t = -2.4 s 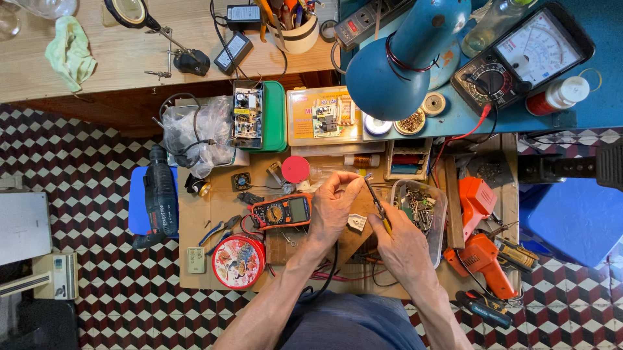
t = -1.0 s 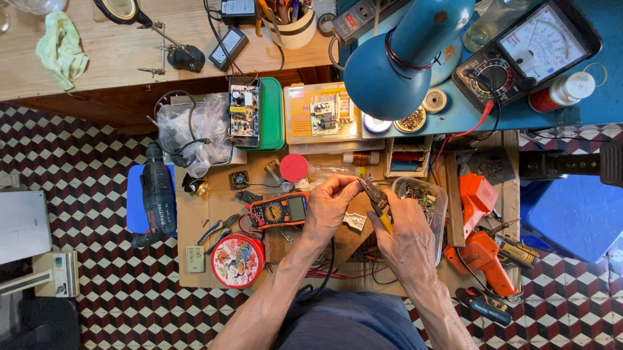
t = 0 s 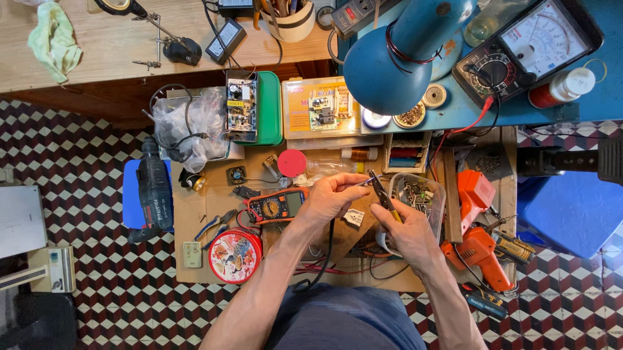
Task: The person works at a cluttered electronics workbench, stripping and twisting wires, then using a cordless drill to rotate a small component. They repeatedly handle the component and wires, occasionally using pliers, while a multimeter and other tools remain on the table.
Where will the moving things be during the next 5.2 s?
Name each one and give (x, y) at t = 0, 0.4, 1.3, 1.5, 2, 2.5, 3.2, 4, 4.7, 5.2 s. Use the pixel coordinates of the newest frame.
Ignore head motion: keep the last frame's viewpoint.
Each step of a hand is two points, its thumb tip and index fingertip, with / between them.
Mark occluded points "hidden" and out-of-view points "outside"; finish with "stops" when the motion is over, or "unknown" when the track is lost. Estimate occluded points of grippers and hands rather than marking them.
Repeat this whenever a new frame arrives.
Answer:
yellow-handled pliers: (385, 198) (382, 204) (378, 201) (378, 201) (378, 201) (381, 203) (386, 208) (405, 216) (389, 225) (385, 220)
black cable with stripped wire ends: (352, 187) (347, 185) (347, 183) (346, 184) (345, 185) (347, 187) (355, 191) (380, 209) (354, 202) (353, 203)
left hand: (365, 189)/(369, 181) (359, 179)/(363, 180) (358, 179)/(361, 180) (359, 180)/(361, 180) (360, 183)/(358, 181) (361, 186)/(363, 183) (367, 189)/(369, 191) (385, 210)/(385, 215) (364, 200)/(365, 202) (365, 203)/(366, 203)
right hand: (375, 207)/(370, 213) (371, 210)/(377, 202) (368, 208)/(382, 199) (368, 206)/(379, 201) (375, 211)/(386, 196) (376, 211)/(389, 202) (379, 216)/(392, 202) (403, 229)/(405, 221) (384, 236)/(393, 228) (377, 231)/(393, 216)

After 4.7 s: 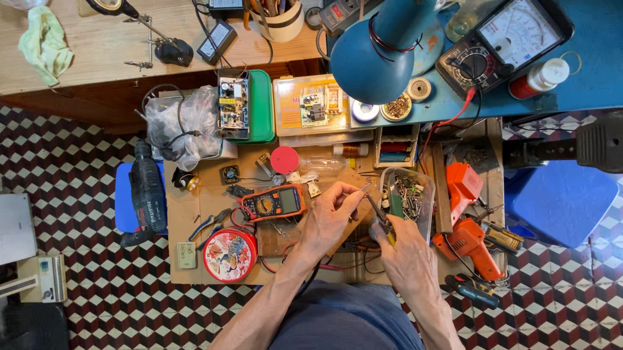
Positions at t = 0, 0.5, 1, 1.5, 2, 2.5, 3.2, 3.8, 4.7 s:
yellow-handled pliers: (383, 218) (379, 213) (379, 213) (381, 211) (384, 211) (384, 210) (424, 199) (401, 223) (391, 238)
black cable with stripped wire ends: (349, 195) (347, 197) (346, 196) (348, 195) (351, 194) (350, 194) (351, 198) (327, 188) (349, 198)
left hand: (358, 193)/(359, 196) (358, 196)/(360, 197) (357, 193)/(361, 196) (360, 192)/(361, 194) (363, 194)/(362, 194) (361, 193)/(365, 195) (351, 200)/(354, 193) (323, 182)/(335, 188) (357, 199)/(359, 201)
right hand: (378, 228)/(387, 221) (372, 223)/(387, 208) (371, 223)/(387, 208) (374, 221)/(388, 212) (385, 224)/(388, 215) (375, 217)/(389, 212) (419, 202)/(421, 206) (403, 208)/(415, 195) (384, 198)/(377, 197)

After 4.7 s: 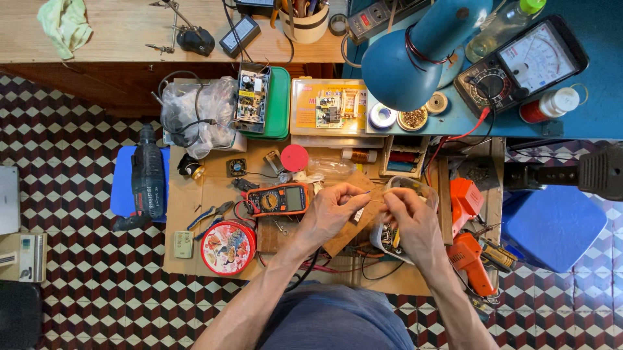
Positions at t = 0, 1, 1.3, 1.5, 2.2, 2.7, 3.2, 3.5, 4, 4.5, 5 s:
left hand: (366, 196)/(367, 199) (371, 194)/(370, 197) (375, 201)/(376, 200) (377, 197)/(381, 193) (374, 195)/(375, 199) (375, 194)/(378, 193) (376, 196)/(376, 197) (379, 197)/(376, 193) stops
right hand: (392, 198)/(385, 197) (384, 203)/(388, 197) (394, 205)/(388, 208) (394, 194)/(386, 200) (389, 207)/(389, 197) (399, 201)/(388, 200) (393, 206)/(394, 203) (398, 202)/(390, 204) (385, 203)/(387, 197) (392, 207)/(400, 193) (391, 196)/(395, 191)

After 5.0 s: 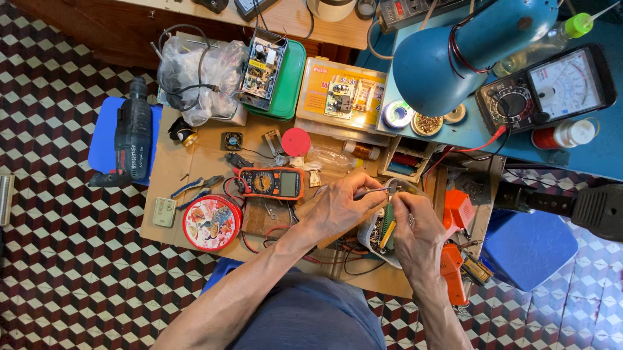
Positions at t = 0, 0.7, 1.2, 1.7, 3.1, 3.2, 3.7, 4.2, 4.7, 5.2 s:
left hand: (381, 196)/(379, 192) (380, 193)/(378, 193) (375, 193)/(374, 196) (381, 192)/(379, 195) (370, 183)/(367, 192) (368, 183)/(366, 192) (378, 193)/(378, 193) (378, 189)/(376, 190) (373, 190)/(369, 200) (374, 194)/(375, 196)
right hand: (396, 200)/(401, 196) (399, 211)/(396, 204) (385, 205)/(395, 195) (393, 201)/(389, 199) (381, 194)/(387, 185) (383, 195)/(388, 186) (394, 194)/(388, 203) (398, 197)/(388, 196) (382, 204)/(388, 195) (392, 209)/(386, 209)

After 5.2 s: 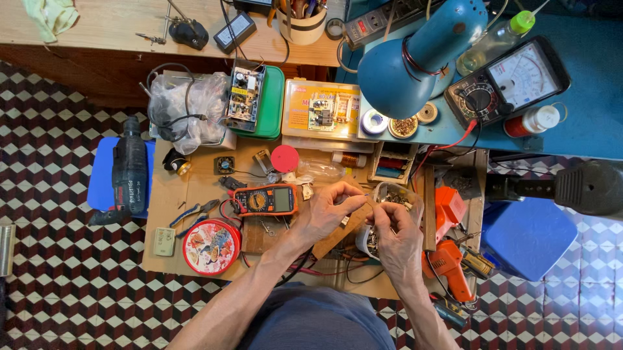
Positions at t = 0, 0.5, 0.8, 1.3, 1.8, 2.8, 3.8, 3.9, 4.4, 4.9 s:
black cable with stripped wire ends: (350, 198) (342, 228) (339, 238) (363, 273) (365, 259) (364, 263) (355, 248) (354, 248) (366, 255) (352, 245)
left hand: (360, 198)/(362, 200) (353, 225)/(355, 235) (354, 244)/(357, 247) (381, 284)/(377, 271) (372, 259)/(376, 263) (368, 272)/(369, 261) (367, 252)/(372, 249) (368, 253)/(373, 250) (375, 266)/(374, 253) (366, 249)/(369, 242)
right hand: (379, 210)/(374, 212) (369, 236)/(369, 226) (371, 257)/(373, 246) (394, 263)/(387, 266) (394, 277)/(389, 271) (388, 256)/(388, 265) (381, 267)/(377, 257) (382, 267)/(378, 257) (392, 247)/(388, 252) (375, 258)/(375, 249)

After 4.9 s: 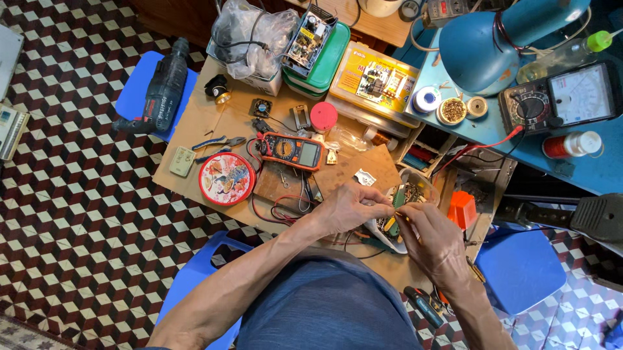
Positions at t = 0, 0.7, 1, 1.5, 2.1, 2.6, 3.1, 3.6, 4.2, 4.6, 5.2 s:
black cable with stripped wire ends: (377, 204) (381, 206) (378, 203) (381, 206) (379, 196) (383, 180) (421, 130) (416, 117) (413, 117) (417, 119) (418, 124)
left hand: (389, 211)/(390, 209) (392, 213)/(390, 205) (391, 210)/(390, 212) (389, 214)/(393, 206) (392, 202)/(392, 202) (396, 181)/(396, 173) (432, 129)/(428, 126) (424, 119)/(419, 121) (426, 115)/(421, 116) (430, 118)/(426, 116) (431, 123)/(427, 121)
right hand: (397, 219)/(401, 209) (411, 211)/(408, 219) (404, 221)/(411, 203) (407, 215)/(403, 216) (402, 214)/(411, 201) (413, 187)/(407, 189) (458, 134)/(442, 136) (438, 126)/(448, 110) (435, 122)/(441, 115) (439, 125)/(445, 122) (439, 130)/(440, 129)

